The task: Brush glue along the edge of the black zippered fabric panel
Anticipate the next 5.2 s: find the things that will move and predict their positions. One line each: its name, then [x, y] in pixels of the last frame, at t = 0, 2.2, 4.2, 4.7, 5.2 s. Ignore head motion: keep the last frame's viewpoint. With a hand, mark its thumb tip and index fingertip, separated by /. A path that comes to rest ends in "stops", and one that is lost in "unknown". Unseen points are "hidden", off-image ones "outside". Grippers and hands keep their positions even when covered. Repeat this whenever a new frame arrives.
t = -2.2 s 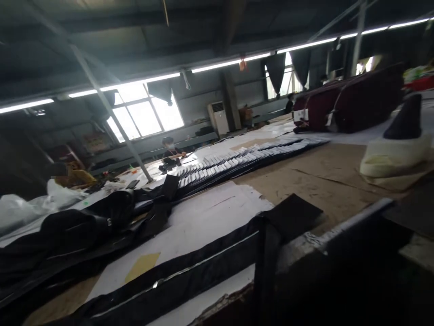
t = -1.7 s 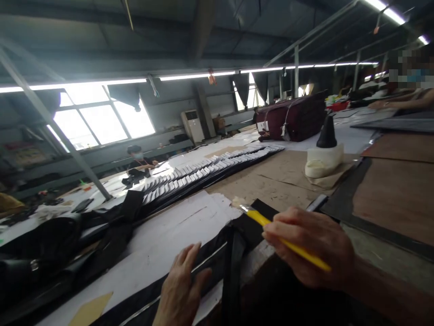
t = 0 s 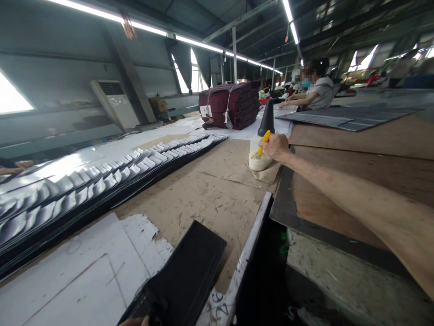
yellow-handled glue brush: [263, 142] [268, 138] [269, 143] [245, 154] [204, 174]

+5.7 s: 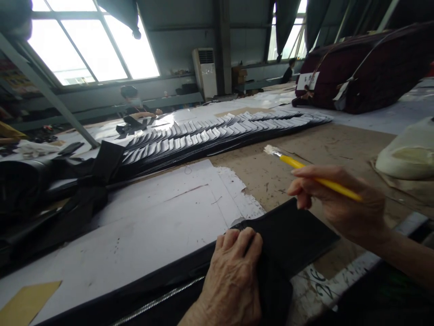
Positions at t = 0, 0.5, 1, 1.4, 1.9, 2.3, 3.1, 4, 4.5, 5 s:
yellow-handled glue brush: [311, 172] [260, 202] [261, 193] [280, 182] [308, 183] [325, 181] [295, 196] [287, 199] [286, 205] [290, 210]
left hand: [254, 273]/[265, 239] [254, 271]/[264, 238] [257, 273]/[263, 240] [259, 271]/[264, 238] [252, 271]/[266, 239] [254, 275]/[269, 225] [261, 220]/[263, 218] [216, 190]/[215, 206] [232, 270]/[235, 228] [236, 305]/[240, 250]
right hand: [303, 181]/[295, 171] [265, 217]/[264, 223] [264, 209]/[262, 215] [274, 197]/[275, 198] [297, 202]/[297, 202] [308, 200]/[311, 198] [292, 212]/[287, 214] [288, 216]/[281, 217] [281, 223]/[276, 217] [286, 228]/[277, 213]

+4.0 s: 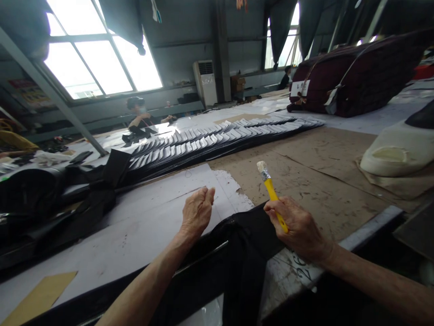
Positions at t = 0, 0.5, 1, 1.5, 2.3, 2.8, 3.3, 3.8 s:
yellow-handled glue brush: [273, 196] [271, 200] [271, 203] [247, 209] [252, 209] [255, 207] [241, 218] [249, 215]
left hand: [212, 189]/[211, 204] [226, 259]/[229, 223] [228, 289]/[233, 241] [232, 269]/[231, 242] stops
right hand: [274, 210]/[267, 211] [267, 216]/[263, 211] [268, 219]/[260, 205] [244, 217]/[243, 213] [250, 218]/[246, 216] [247, 215]/[246, 211] [241, 225]/[237, 224] [246, 224]/[243, 224]

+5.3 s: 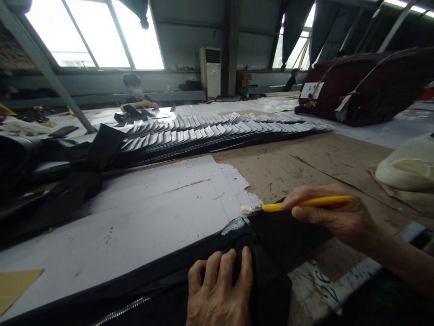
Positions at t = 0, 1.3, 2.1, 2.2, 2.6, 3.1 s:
yellow-handled glue brush: [296, 205] [316, 209] [305, 202] [303, 209] [287, 213] [292, 214]
left hand: [238, 277]/[247, 251] [237, 277]/[247, 251] [253, 279]/[248, 251] [252, 279]/[248, 250] [247, 277]/[248, 251] [247, 279]/[248, 250]
right hand: [289, 212]/[285, 212] [304, 218]/[302, 219] [296, 208]/[292, 207] [296, 213]/[292, 212] [282, 217]/[278, 219] [279, 223]/[274, 222]

